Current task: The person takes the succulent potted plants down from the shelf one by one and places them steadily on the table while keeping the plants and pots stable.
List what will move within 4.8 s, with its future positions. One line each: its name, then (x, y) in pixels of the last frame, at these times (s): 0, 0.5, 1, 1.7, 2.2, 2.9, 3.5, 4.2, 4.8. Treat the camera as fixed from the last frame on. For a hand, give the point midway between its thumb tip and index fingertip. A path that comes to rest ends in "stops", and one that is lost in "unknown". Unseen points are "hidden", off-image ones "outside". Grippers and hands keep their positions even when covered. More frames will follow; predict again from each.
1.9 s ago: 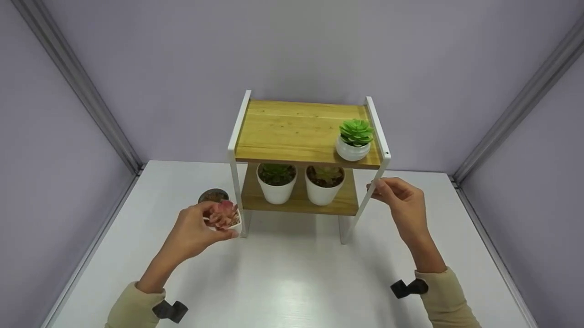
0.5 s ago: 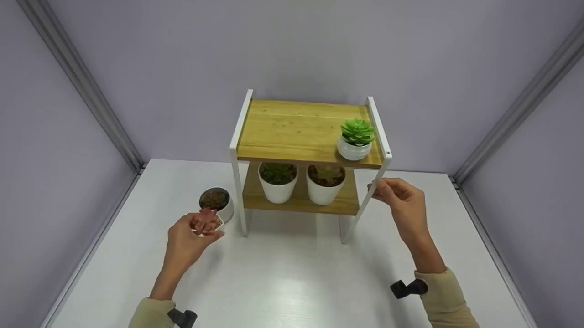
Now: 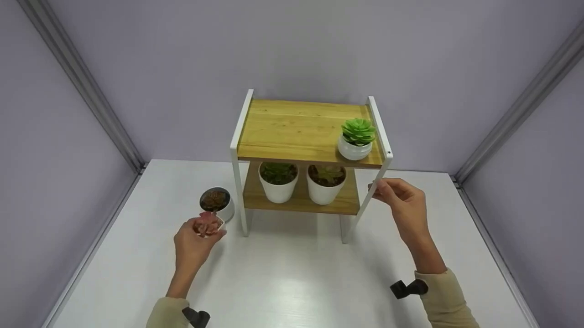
left hand: (216, 225) (215, 227) (213, 230) (215, 231) (215, 231) (215, 230) (207, 226) (216, 211) (232, 202)

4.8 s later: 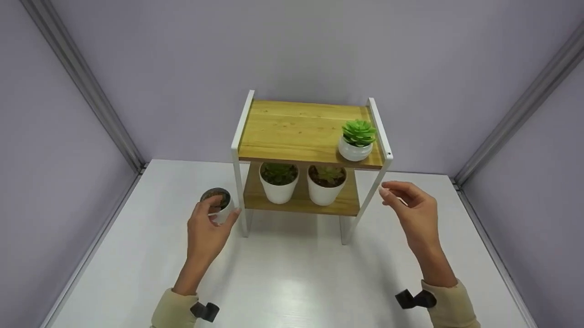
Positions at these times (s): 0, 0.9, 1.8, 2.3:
left hand: (232, 202) (238, 188) (242, 179) (243, 176)
right hand: (382, 187) (387, 183) (377, 159) (374, 141)

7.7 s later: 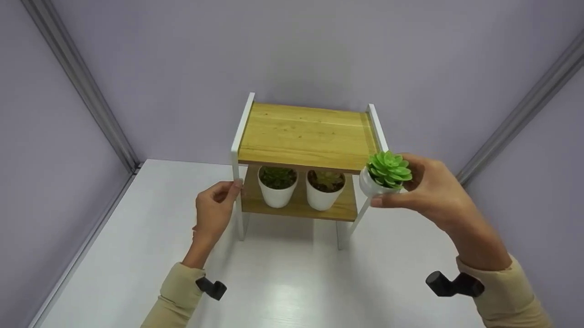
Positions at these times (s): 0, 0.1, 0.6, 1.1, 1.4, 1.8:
bright green succulent in small round white pot: (385, 175) (384, 178) (381, 189) (384, 198) (382, 203) (381, 210)
right hand: (372, 184) (370, 187) (369, 195) (371, 203) (370, 208) (368, 213)

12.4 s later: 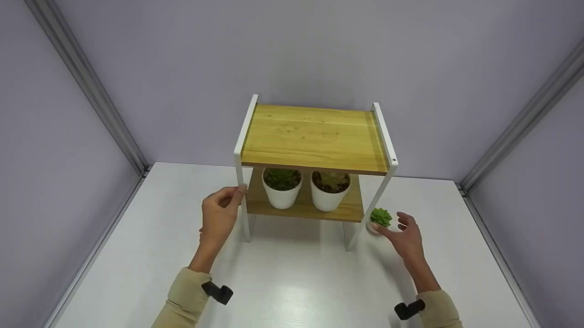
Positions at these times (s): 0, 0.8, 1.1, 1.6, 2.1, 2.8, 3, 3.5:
right hand: (386, 217) (389, 215) (388, 215) (388, 217) (386, 220) (381, 220) (379, 220) (370, 220)

